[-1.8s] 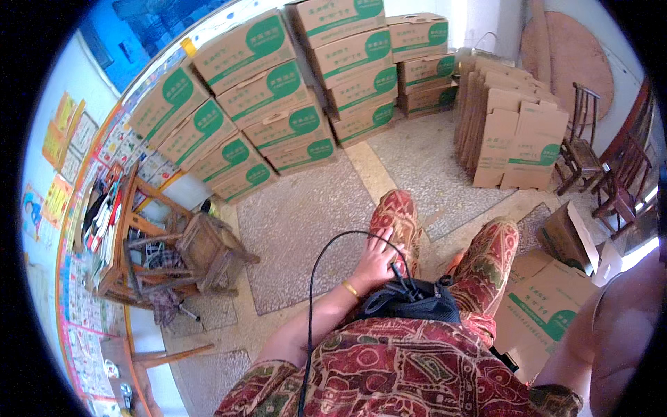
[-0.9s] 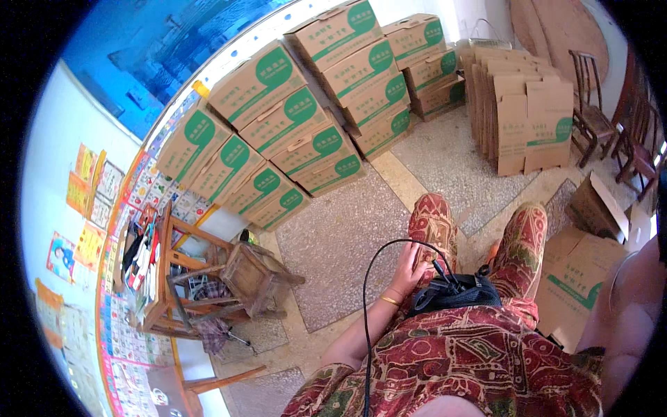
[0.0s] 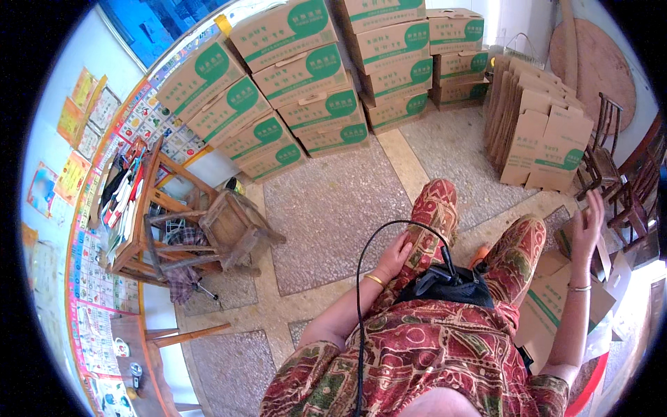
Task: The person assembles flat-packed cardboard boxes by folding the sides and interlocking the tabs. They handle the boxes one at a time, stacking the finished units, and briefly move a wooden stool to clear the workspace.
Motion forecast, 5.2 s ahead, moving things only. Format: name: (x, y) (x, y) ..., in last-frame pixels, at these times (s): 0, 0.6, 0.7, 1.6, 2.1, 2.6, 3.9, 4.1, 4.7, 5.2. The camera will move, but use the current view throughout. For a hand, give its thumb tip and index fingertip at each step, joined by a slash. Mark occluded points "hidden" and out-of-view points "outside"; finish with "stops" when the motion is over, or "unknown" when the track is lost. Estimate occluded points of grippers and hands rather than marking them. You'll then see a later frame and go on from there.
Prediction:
brown cardboard box with green print: (558, 304) (558, 304) (558, 304) (558, 304) (558, 304) (558, 304) (565, 304) (569, 301) (637, 196) (654, 176)
left hand: (410, 245)/(406, 233) (405, 244)/(404, 234) (404, 244)/(403, 235) (400, 243)/(404, 239) (381, 250)/(382, 246) (354, 182)/(352, 173) (432, 186)/(433, 179) (430, 185)/(430, 179) (419, 173)/(420, 163) (400, 100)/(397, 97)
right hand: (581, 213)/(590, 193) (530, 249)/(538, 234) (530, 249)/(538, 235) (530, 253)/(539, 239) (528, 255)/(536, 242) (567, 272)/(573, 264) (579, 331)/(580, 333) (582, 324)/(578, 322) (615, 241)/(618, 236) (632, 216)/(631, 198)

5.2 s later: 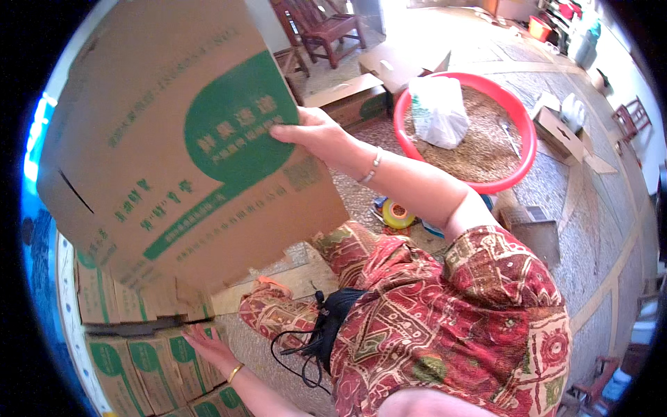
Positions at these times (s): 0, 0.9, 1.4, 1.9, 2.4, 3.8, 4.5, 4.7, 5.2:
brown cardboard box with green print: (188, 156) (199, 245) (182, 258) (226, 261) (241, 259) (215, 272) (251, 260) (251, 260) (261, 245)
left hand: (185, 336)/(184, 328) (183, 375)/(177, 349) (180, 398)/(164, 365) (179, 358)/(177, 334) (185, 351)/(184, 329) (213, 331)/(199, 322) (264, 315)/(266, 308) (291, 310)/(273, 306) (281, 302)/(280, 304)
right hand: (273, 132)/(260, 122) (306, 150)/(298, 158) (310, 154)/(304, 152) (297, 222)/(289, 201) (305, 304)/(269, 276) (227, 205)/(230, 200) (215, 213)/(215, 200) (214, 215)/(213, 202) (242, 229)/(240, 219)

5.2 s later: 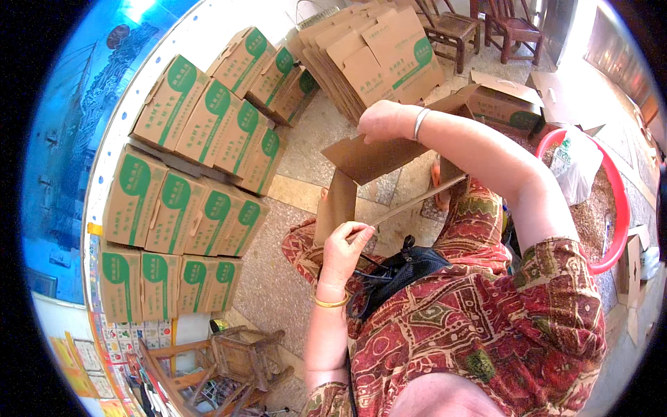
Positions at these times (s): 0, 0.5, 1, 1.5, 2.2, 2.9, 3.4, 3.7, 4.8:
brown cardboard box with green print: (394, 169) (393, 190) (386, 193) (393, 194) (394, 194) (400, 202) (393, 196) (392, 201) (394, 204)
left hand: (372, 230)/(365, 230) (375, 240)/(372, 241) (378, 235)/(375, 238) (305, 223)/(298, 213) (352, 220)/(354, 207) (365, 227)/(360, 211) (364, 234)/(351, 201) (365, 235)/(333, 201) (355, 225)/(343, 214)
right hand: (369, 144)/(371, 135) (372, 166)/(378, 162) (364, 169)/(368, 165) (364, 171)/(369, 166) (359, 173)/(364, 173) (360, 184)/(363, 180) (392, 148)/(386, 145) (397, 156)/(392, 153) (407, 187)/(400, 183)

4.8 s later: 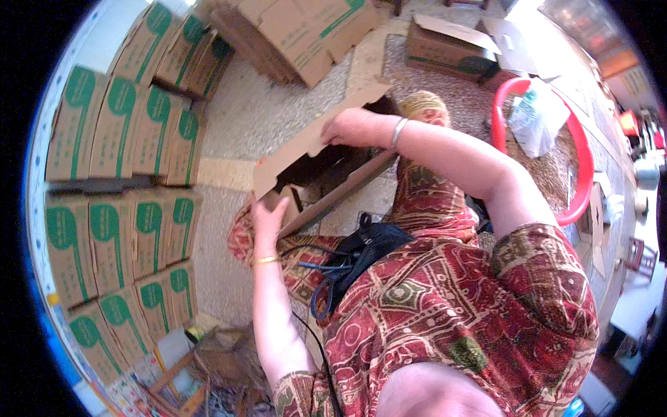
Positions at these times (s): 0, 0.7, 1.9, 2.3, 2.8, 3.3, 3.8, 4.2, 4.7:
brown cardboard box with green print: (325, 165) (332, 159) (323, 163) (321, 165) (317, 159) (310, 160) (317, 170) (318, 168) (320, 161)
left hand: (287, 198)/(271, 188) (274, 170)/(275, 158) (277, 203)/(271, 185) (276, 206)/(254, 188) (310, 199)/(303, 191) (293, 210)/(289, 205) (255, 230)/(255, 222) (255, 229)/(246, 215) (279, 204)/(278, 188)
right hand: (336, 145)/(327, 141) (368, 111)/(359, 85) (363, 93)/(367, 86) (371, 97)/(373, 87) (370, 93)/(370, 77) (316, 107)/(292, 92) (338, 120)/(340, 119) (361, 140)/(351, 137) (369, 152)/(351, 148)

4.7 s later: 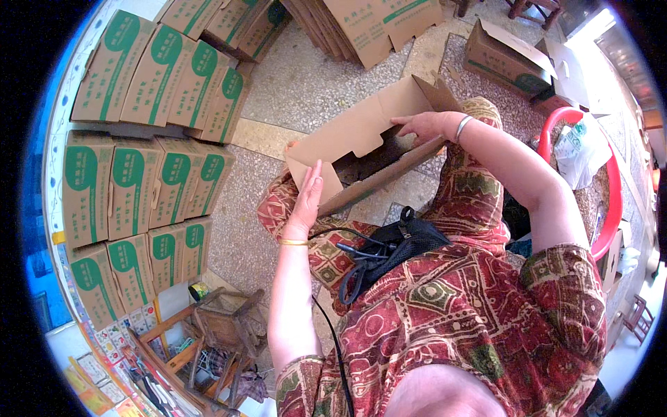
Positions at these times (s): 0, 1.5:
left hand: (319, 179)/(319, 162) (334, 178)/(323, 161)
right hand: (416, 145)/(398, 136) (415, 143)/(414, 138)

